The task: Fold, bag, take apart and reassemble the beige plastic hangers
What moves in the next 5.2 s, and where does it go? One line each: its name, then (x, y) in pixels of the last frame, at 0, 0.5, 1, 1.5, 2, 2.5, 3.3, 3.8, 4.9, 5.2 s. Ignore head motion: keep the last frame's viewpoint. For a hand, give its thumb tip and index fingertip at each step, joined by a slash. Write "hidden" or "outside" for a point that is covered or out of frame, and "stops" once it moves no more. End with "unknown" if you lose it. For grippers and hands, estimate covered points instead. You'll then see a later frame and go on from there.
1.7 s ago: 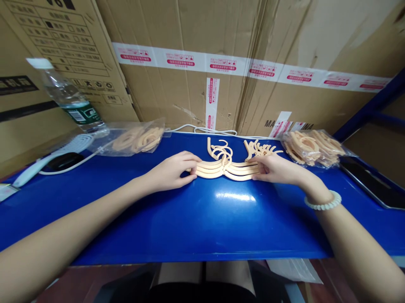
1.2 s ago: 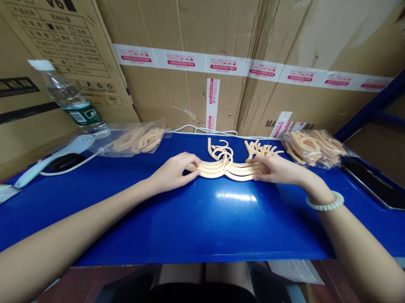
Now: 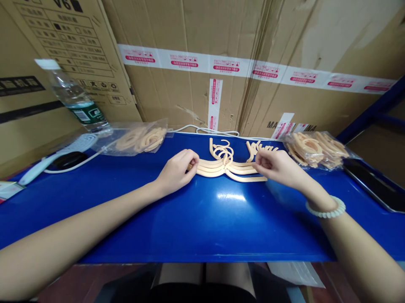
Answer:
beige hanger arm: (211, 151) (211, 151) (211, 151) (211, 151) (211, 151) (211, 151) (211, 151) (211, 147) (213, 170) (208, 167)
beige hanger hook: (226, 142) (226, 142) (226, 142) (226, 142) (226, 142) (226, 142) (228, 140) (226, 142) (234, 169) (235, 162)
left hand: (195, 163)/(196, 166) (194, 158)/(194, 158) (191, 155)/(192, 154) (193, 155)/(195, 154) (193, 155)/(194, 154) (194, 157)/(197, 155) (203, 150)/(210, 149) (208, 151)/(214, 152) (218, 176)/(204, 172) (216, 175)/(208, 165)
right hand: (254, 165)/(260, 168) (269, 139)/(278, 149) (278, 135)/(289, 148) (278, 133)/(288, 148) (273, 138)/(282, 151) (268, 140)/(277, 153) (234, 143)/(229, 142) (231, 142)/(226, 143) (232, 173)/(238, 163) (235, 175)/(243, 166)

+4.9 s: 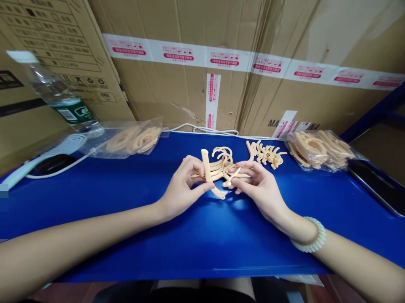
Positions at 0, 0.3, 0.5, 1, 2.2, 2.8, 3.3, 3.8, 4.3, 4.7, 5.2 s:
beige hanger arm: (208, 177) (204, 172) (203, 171) (197, 176) (196, 181) (197, 187) (197, 197) (199, 196) (199, 188) (198, 186) (196, 178)
left hand: (216, 182)/(200, 177) (213, 180)/(204, 168) (213, 177)/(208, 173) (219, 185)/(210, 181) (222, 194)/(214, 189) (220, 193)/(216, 192) (221, 199)/(217, 199) (221, 198)/(217, 198) (223, 197)/(215, 195) (223, 195)/(215, 195) (222, 188)/(211, 186)
right hand: (231, 178)/(237, 167) (234, 181)/(243, 170) (233, 183)/(244, 170) (231, 184)/(246, 175) (229, 187)/(234, 165) (230, 184)/(229, 186) (227, 188)/(231, 190) (226, 187)/(231, 190) (225, 187)/(230, 190) (224, 186)/(232, 190) (225, 184)/(230, 186)

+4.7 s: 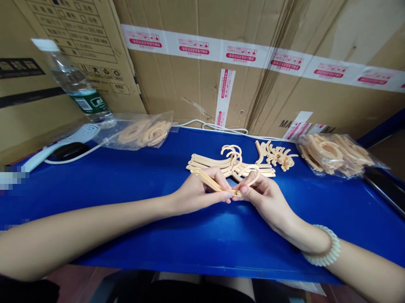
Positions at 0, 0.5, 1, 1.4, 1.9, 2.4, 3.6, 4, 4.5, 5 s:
beige hanger arm: (212, 183) (210, 174) (216, 169) (206, 160) (203, 158) (206, 159) (214, 175) (217, 171) (196, 145) (209, 176)
beige hanger hook: (252, 178) (251, 173) (245, 169) (232, 157) (226, 154) (227, 157) (230, 183) (233, 175) (236, 134) (239, 161)
beige hanger arm: (261, 152) (261, 152) (261, 152) (262, 154) (267, 149) (243, 154) (256, 177) (258, 172) (261, 166) (253, 187)
left hand: (234, 194)/(226, 193) (233, 187)/(222, 184) (234, 195)/(224, 174) (230, 183)/(227, 174) (231, 179)/(226, 172) (232, 185)/(226, 178) (234, 203)/(232, 194) (235, 201)/(231, 193) (211, 152)/(205, 147) (197, 175)/(193, 169)
right hand: (237, 185)/(243, 190) (237, 183)/(242, 186) (238, 181)/(236, 179) (267, 159)/(257, 159) (263, 148)/(261, 147) (259, 169)/(254, 169) (237, 199)/(238, 191) (235, 197)/(238, 190) (261, 172)/(260, 166) (264, 195)/(268, 190)

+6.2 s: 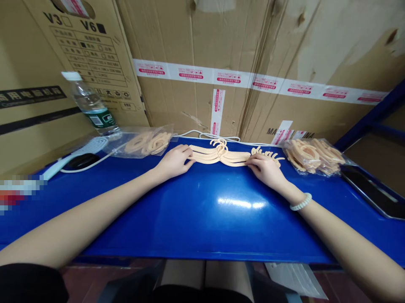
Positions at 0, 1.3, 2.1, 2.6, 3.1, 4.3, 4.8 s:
beige hanger hook: (221, 146) (220, 143) (219, 143) (223, 142) (223, 142) (225, 139) (223, 135)
small beige hooked hanger attachment: hidden hidden hidden hidden (259, 152) (255, 157) (253, 141)
left hand: (194, 159)/(191, 159) (197, 161)/(198, 161) (199, 163)/(197, 149) (198, 158)/(202, 149) (200, 162)/(203, 159) stops
right hand: (249, 164)/(244, 166) (261, 162)/(256, 160) (242, 172)/(236, 158) (246, 166)/(239, 156) (263, 157)/(259, 152) (267, 147)/(266, 147) (269, 146)/(269, 143)

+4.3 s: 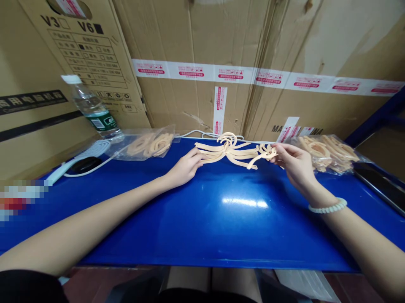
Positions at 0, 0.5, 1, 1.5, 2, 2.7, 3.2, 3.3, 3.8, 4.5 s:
beige hanger hook: (228, 138) (227, 134) (227, 135) (227, 134) (227, 135) (226, 139) (227, 141) (227, 140) (225, 130) (224, 150)
small beige hooked hanger attachment: (261, 157) (258, 140) (261, 144) (267, 141) (283, 147) (268, 155) (269, 152) (270, 152) (278, 149) (276, 170)
left hand: (201, 161)/(209, 160) (201, 160)/(208, 158) (201, 160)/(208, 158) (201, 160)/(207, 158) (200, 159)/(207, 158) (199, 159)/(207, 158) (200, 160)/(207, 159) (200, 160)/(207, 159) (204, 162)/(209, 160) (200, 165)/(201, 168)
right hand: (275, 145)/(273, 145) (277, 144)/(276, 141) (274, 146)/(278, 152) (269, 153)/(272, 151) (265, 156)/(271, 153) (259, 163)/(263, 161) (257, 165)/(264, 163) (256, 164)/(264, 162) (258, 160)/(266, 159) (281, 169)/(277, 165)

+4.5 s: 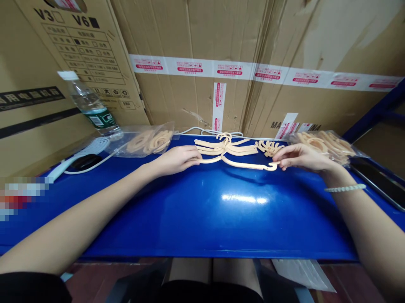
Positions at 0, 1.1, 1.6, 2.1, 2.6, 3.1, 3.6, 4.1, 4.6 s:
beige hanger arm: (206, 161) (207, 171) (208, 165) stops
beige hanger hook: (223, 146) (224, 158) (225, 154) stops
beige hanger arm: (244, 165) (245, 176) (244, 169) stops
small beige hooked hanger attachment: (275, 165) (277, 179) (274, 173) (274, 170) (274, 170) (272, 167) (274, 167) hidden hidden
left hand: (200, 161)/(201, 164) (198, 168)/(199, 171) (198, 163)/(200, 165) (199, 160)/(201, 160) (197, 155)/(188, 160) (197, 159)/(194, 159) (195, 151)/(188, 157) (199, 156)/(200, 157) (195, 152)/(200, 154)
right hand: (280, 164)/(276, 160) (276, 180)/(279, 178) (274, 173)/(279, 172) (274, 169)/(277, 170) (274, 169)/(275, 166) (273, 167)/(276, 168) (276, 147)/(275, 149) (260, 163)/(252, 162) (260, 163)/(254, 161)

